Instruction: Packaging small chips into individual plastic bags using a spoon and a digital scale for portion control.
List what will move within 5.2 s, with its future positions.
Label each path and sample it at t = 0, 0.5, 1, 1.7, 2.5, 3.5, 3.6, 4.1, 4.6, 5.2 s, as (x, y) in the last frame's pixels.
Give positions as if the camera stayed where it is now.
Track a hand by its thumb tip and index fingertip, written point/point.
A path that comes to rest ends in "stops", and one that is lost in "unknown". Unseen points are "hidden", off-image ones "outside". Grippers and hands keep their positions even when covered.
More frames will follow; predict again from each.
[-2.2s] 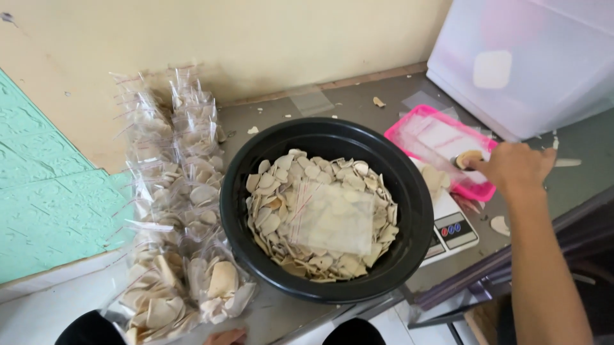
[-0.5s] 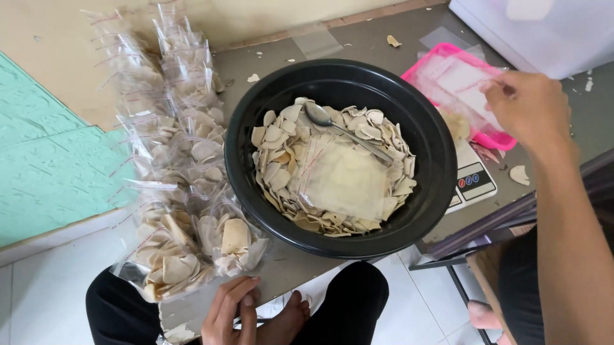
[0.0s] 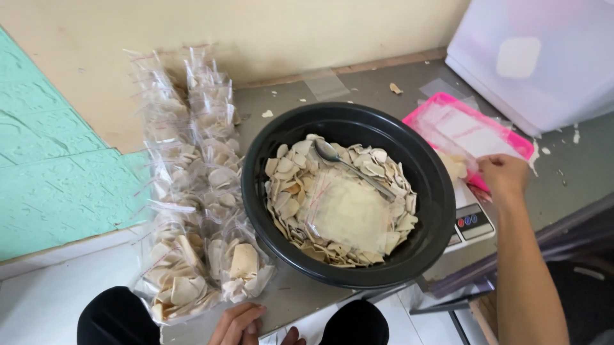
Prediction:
clear zip bag of chips: (456, 163) (475, 149) (515, 245) outside outside (209, 313) (209, 314) (200, 315) (197, 320) (197, 320)
left hand: (247, 319)/(267, 311) (270, 321)/(267, 310) outside outside/(260, 323) outside/(211, 343) outside/(158, 322) outside/(160, 323) outside/(155, 327) outside (356, 120)/(385, 83)
right hand: (483, 164)/(478, 162) (517, 146)/(518, 138) (606, 254)/(600, 234) outside/(352, 317) outside/(287, 327) (229, 326)/(227, 312) (234, 323)/(228, 311) (234, 321)/(233, 310) (366, 323)/(357, 284) (372, 119)/(380, 114)

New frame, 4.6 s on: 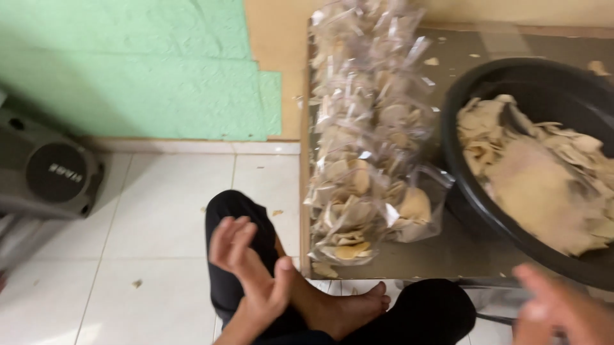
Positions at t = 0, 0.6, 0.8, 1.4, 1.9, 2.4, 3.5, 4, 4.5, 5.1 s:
clear zip bag: hidden hidden (597, 101) (610, 84) outside outside outside (608, 27) outside outside
left hand: (283, 261)/(249, 229) outside outside (609, 53)/(607, 61) outside outside outside/(613, 75) outside/(611, 53) outside outside
right hand: (528, 312)/(522, 270) (599, 93)/outside outside outside outside outside outside outside outside outside

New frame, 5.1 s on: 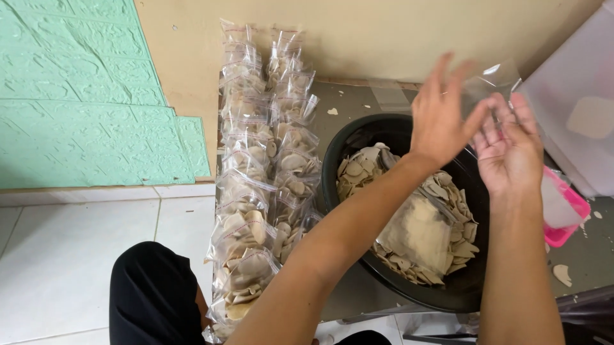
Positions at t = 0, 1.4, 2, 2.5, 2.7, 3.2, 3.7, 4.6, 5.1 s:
metal spoon: (432, 200) (432, 200) (432, 200) (440, 150) (468, 164) (471, 186) (472, 180) (445, 172) (464, 171)
clear zip bag: (489, 91) (469, 98) (413, 92) (412, 96) (414, 99) (418, 104) (417, 103) (418, 109) (412, 101)
left hand: (491, 100)/(473, 61) (489, 99)/(496, 98) (413, 68)/(399, 52) (407, 67)/(393, 55) (412, 68)/(399, 56) (421, 73)/(408, 61) (418, 76)/(406, 64) (420, 80)/(407, 69) (409, 76)/(397, 66)
right hand: (502, 119)/(514, 96) (509, 104)/(488, 84) (435, 161)/(422, 156) (456, 176)/(450, 166) (492, 177)/(469, 162) (415, 188)/(457, 203) (426, 176)/(442, 170) (391, 174)/(423, 180) (408, 153)/(458, 177)

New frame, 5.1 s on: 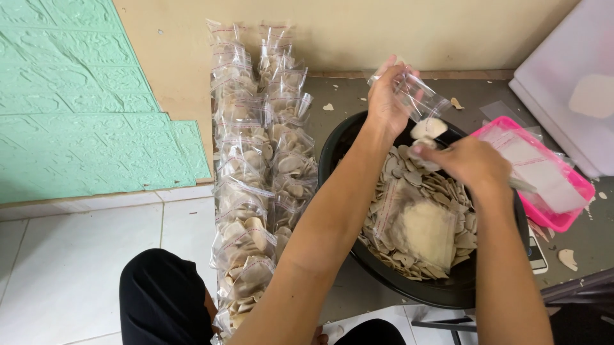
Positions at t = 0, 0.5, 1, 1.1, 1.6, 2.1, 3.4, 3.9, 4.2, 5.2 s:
metal spoon: (467, 165) (471, 142) (466, 148) (466, 148) (471, 141) (485, 149) (455, 126) (474, 126) (464, 126) (468, 178)
clear zip bag: (411, 92) (410, 96) (415, 104) (416, 104) (428, 111) (439, 107) (430, 99) (430, 101) (421, 98) (417, 96)
left hand: (406, 67)/(393, 56) (400, 70)/(388, 62) (423, 82)/(422, 85) (425, 83)/(421, 84) (442, 102)/(444, 100) (434, 87)/(430, 92) (416, 75)/(449, 84) (405, 76)/(442, 78) (404, 74)/(444, 78) (393, 76)/(415, 73)
right hand: (409, 146)/(461, 168) (439, 132)/(482, 160) (430, 140)/(455, 173) (430, 140)/(462, 172) (439, 127)/(468, 162) (470, 123)/(475, 108) (481, 118)/(463, 89) (478, 114)/(470, 89) (476, 125)/(458, 104) (413, 169)/(456, 195)

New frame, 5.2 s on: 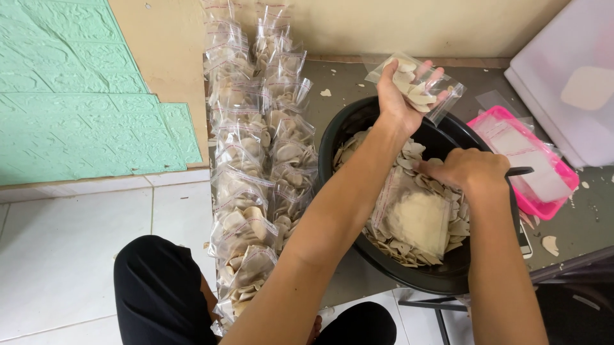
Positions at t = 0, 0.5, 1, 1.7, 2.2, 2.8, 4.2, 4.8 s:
metal spoon: (470, 172) (484, 176) (480, 162) (507, 123) (515, 100) (544, 144) (477, 179) (477, 158)
clear zip bag: (417, 84) (415, 87) (409, 84) (423, 90) (444, 97) (445, 127) (411, 166) (396, 166)
left hand: (395, 62)/(416, 60) (395, 64)/(417, 61) (388, 60)/(414, 59) (411, 63)/(446, 70) (424, 70)/(464, 75) (413, 95)/(464, 94) (378, 140)/(408, 139) (364, 149)/(399, 140)
right hand: (411, 159)/(452, 185) (428, 168)/(448, 176) (439, 146)/(452, 160) (468, 112)/(481, 124) (501, 101)/(504, 122) (549, 147)/(553, 147) (446, 178)/(458, 181) (456, 169)/(481, 171)

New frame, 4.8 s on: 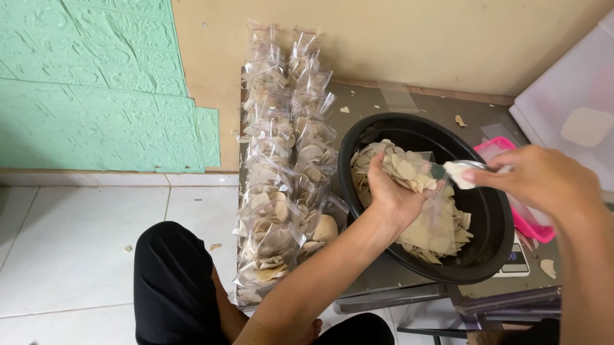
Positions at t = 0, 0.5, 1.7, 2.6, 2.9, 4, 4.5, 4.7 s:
metal spoon: (482, 168) (505, 158) hidden (440, 214) stops
clear zip bag: (411, 172) (415, 165) (439, 155) (436, 157) (456, 161) (522, 204) (539, 200) (539, 200)
left hand: (383, 155)/(414, 149) (382, 154)/(417, 141) (424, 149)/(455, 145) (432, 170)/(436, 156) (440, 181)/(435, 156) (431, 182)/(421, 168) (425, 184)/(410, 168) (427, 184)/(409, 169)
right hand: (463, 174)/(485, 181) (517, 162)/(514, 157) (476, 149)/(462, 143) (462, 168)/(468, 142) (484, 163)/(481, 152) (514, 198)/(514, 196) (517, 298)/(503, 308) (457, 338)/(436, 335)

